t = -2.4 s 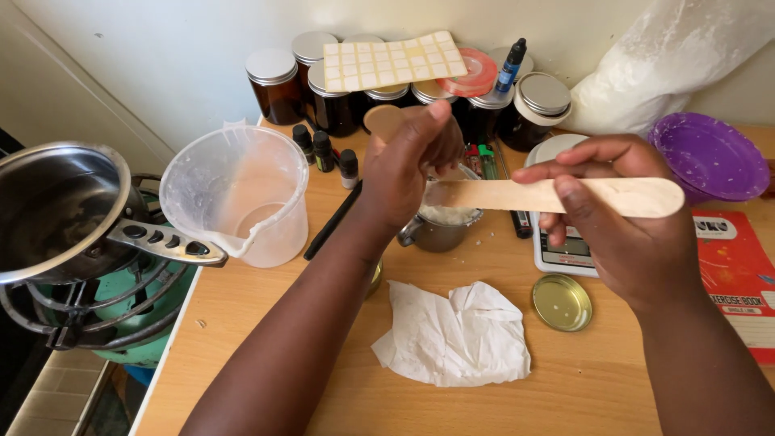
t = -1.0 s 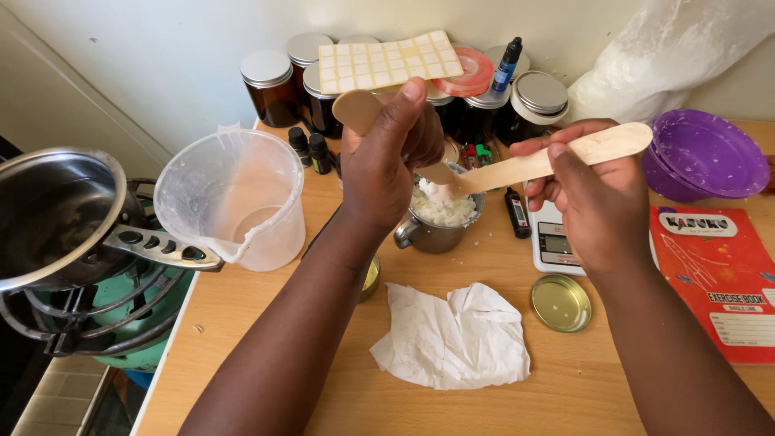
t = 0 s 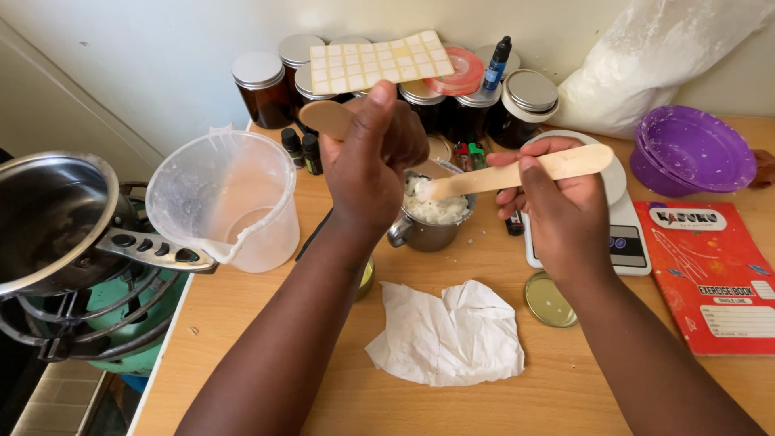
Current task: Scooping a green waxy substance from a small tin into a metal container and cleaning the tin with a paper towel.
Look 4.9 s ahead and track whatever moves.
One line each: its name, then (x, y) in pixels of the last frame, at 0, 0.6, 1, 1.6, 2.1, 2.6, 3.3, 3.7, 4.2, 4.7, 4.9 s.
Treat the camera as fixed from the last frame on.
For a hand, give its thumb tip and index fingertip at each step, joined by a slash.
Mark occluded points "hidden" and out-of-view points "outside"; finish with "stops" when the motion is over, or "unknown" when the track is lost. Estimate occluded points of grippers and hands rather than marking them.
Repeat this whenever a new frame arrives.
wooden craft stick: (351, 131) (365, 143) (362, 141) (396, 131) (387, 143) (388, 136) (339, 124) (310, 126) (306, 102) stops
wooden craft stick: (516, 173) (517, 175) (517, 182) (508, 181) (517, 184) (505, 195) (461, 168) (434, 142) (427, 110) stops
metal mug of white wax: (434, 214) (434, 214) (434, 214) (434, 214) (434, 214) (428, 212) (391, 188) (374, 175) (369, 148) stops
gold tin lid: (551, 299) (551, 299) (551, 299) (551, 299) (551, 299) (551, 299) (552, 306) (561, 277) (567, 166) (579, 164) (579, 164)
black lighter: (515, 223) (515, 223) (515, 223) (515, 223) (515, 223) (515, 223) (515, 223) (515, 223) (515, 223) (511, 213) (510, 201)
left hand: (385, 88)/(379, 155) (321, 91)/(355, 122) (320, 95)/(356, 112) (385, 91)/(399, 116) (430, 150)/(390, 159) (413, 231)/(364, 226) (374, 203)/(351, 216) (364, 193)/(349, 209) (364, 166)/(349, 182) (415, 212)/(371, 182) (467, 303)/(442, 254)
right hand: (530, 159)/(531, 157) (547, 146)/(544, 145) (562, 145)/(544, 160) (543, 174)/(534, 179) (626, 154)/(571, 149) (769, 138)/(754, 119) (551, 336)/(524, 284) (561, 304)/(535, 260) (560, 184)/(559, 153) (517, 248)/(504, 221) (514, 229)/(503, 205)

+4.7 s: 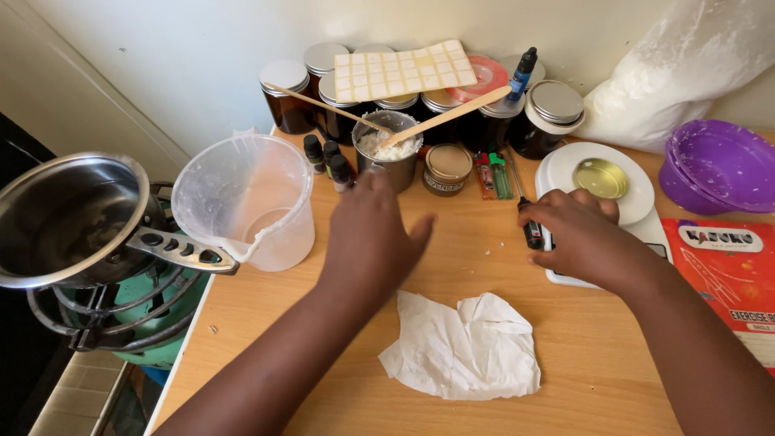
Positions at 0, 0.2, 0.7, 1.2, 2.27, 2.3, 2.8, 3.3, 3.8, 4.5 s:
white paper towel: (463, 348) (463, 348) (491, 351) (498, 309) (535, 269) (533, 262) (533, 237) (511, 233) (436, 204) (502, 394)
black lighter: (530, 225) (529, 213) stops
left hand: (432, 220)/(390, 188) (482, 314)/(458, 263) (477, 398)/(479, 331) (446, 339)/(445, 306) (552, 225)/(552, 225) (545, 219)/(541, 214) (503, 222)/(510, 194) (496, 236)/(498, 196) (411, 216)/(444, 195) (465, 381)/(503, 377)
right hand: (535, 259)/(523, 232) (533, 240)/(522, 215) (494, 305)/(511, 308) (556, 232)/(557, 239) (576, 192)/(585, 183) (581, 186)/(583, 177) (546, 230)/(545, 193) (592, 202)/(586, 168) (574, 196)/(636, 157) (579, 197)/(626, 144)

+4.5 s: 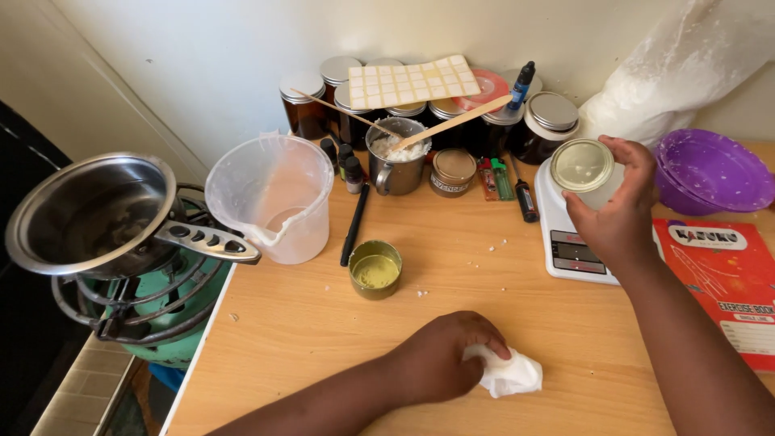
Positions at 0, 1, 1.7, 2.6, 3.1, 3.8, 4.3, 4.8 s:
wooden craft stick: (345, 113) (345, 113) (345, 113) (345, 113) (335, 105) (433, 79) (509, 87) (469, 127)
gold tin lid: (581, 165) (565, 168) (544, 176) (406, 163) (357, 156) (359, 135) (369, 99) (403, 86)
white paper towel: (506, 371) (486, 347) stops
small green-gold tin: (375, 269) hidden (374, 231) hidden hidden hidden (377, 223) (377, 223)
left hand: (471, 362)/(507, 357) (415, 290)/(408, 219) (389, 250)/(350, 190) (380, 140)/(416, 150) (319, 148)/(349, 148) (328, 128)/(348, 125) (347, 82)/(373, 77) (387, 70)/(415, 79)
right hand: (573, 193)/(613, 143) (556, 194)/(602, 158) (534, 207)/(580, 155) (440, 183)/(451, 119) (353, 123)/(337, 118) (428, 75)/(458, 47) (532, 64)/(520, 75) (480, 119)/(472, 107)

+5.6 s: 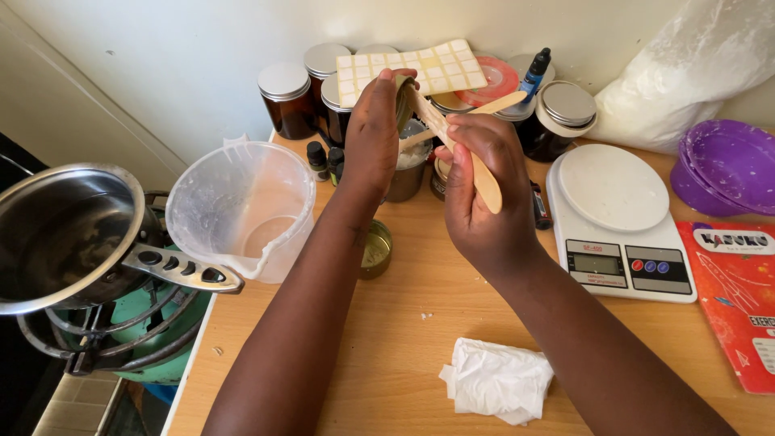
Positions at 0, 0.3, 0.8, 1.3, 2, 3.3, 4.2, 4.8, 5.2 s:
wooden craft stick: (455, 148) (453, 147) (469, 136) (494, 119) (472, 142) (494, 122) (500, 113) (487, 131) (506, 124)
left hand: (383, 73)/(417, 76) (381, 74)/(416, 74) (385, 76)/(421, 76) (387, 79)/(419, 77) (376, 75)/(412, 72) (370, 70)/(405, 64) (374, 70)/(410, 69) stops
right hand: (463, 152)/(452, 132) (461, 149)/(449, 130) (479, 132)/(461, 119) (517, 103)/(491, 106) (503, 136)/(491, 133) (525, 109)/(502, 116) (532, 105)/(521, 110) (469, 128)/(474, 115) (526, 104)/(517, 115)

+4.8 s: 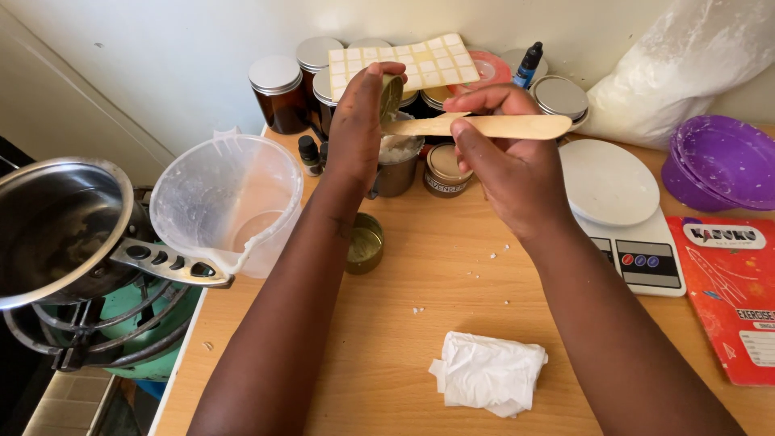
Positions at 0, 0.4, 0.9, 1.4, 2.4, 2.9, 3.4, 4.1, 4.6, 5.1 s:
wooden craft stick: (477, 126) (496, 118) (486, 115) (442, 153) (489, 124) (501, 108) (468, 131) (482, 115) (466, 133) (502, 105)
left hand: (373, 67)/(403, 71) (377, 66)/(402, 67) (370, 66)/(397, 64) (363, 65)/(391, 68) (388, 73)/(409, 76) (371, 69)/(394, 74) (375, 72)/(396, 74) (368, 67)/(393, 68) (379, 76)/(398, 77) (388, 78)/(406, 81)
right hand: (459, 123)/(464, 109) (515, 98)/(506, 109) (515, 107)/(530, 95) (444, 168)/(420, 162) (492, 104)/(493, 117) (533, 86)/(523, 89) (462, 132)/(493, 134) (521, 90)/(516, 102) (465, 124)/(488, 132) (515, 90)/(522, 100)

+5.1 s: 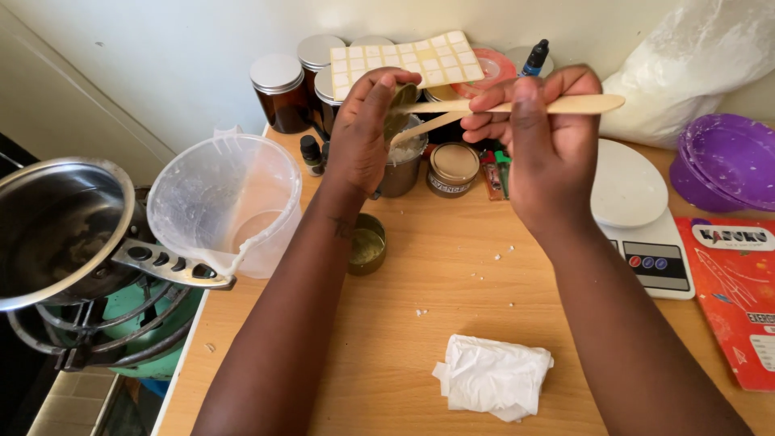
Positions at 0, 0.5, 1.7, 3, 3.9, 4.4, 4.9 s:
wooden craft stick: (509, 105) (489, 129) (511, 105) (490, 120) (491, 120) (500, 119) (501, 117)
left hand: (391, 78)/(410, 80) (388, 76)/(408, 77) (380, 72)/(398, 73) (370, 69)/(389, 71) (377, 71)/(396, 72) (376, 66)/(393, 67) (373, 65)/(390, 67)
right hand: (523, 89)/(529, 100) (496, 115)/(513, 125) (548, 82)/(526, 94) (520, 98)/(517, 111) (509, 105)/(522, 117) (511, 106)/(524, 116) (517, 107)/(528, 119)

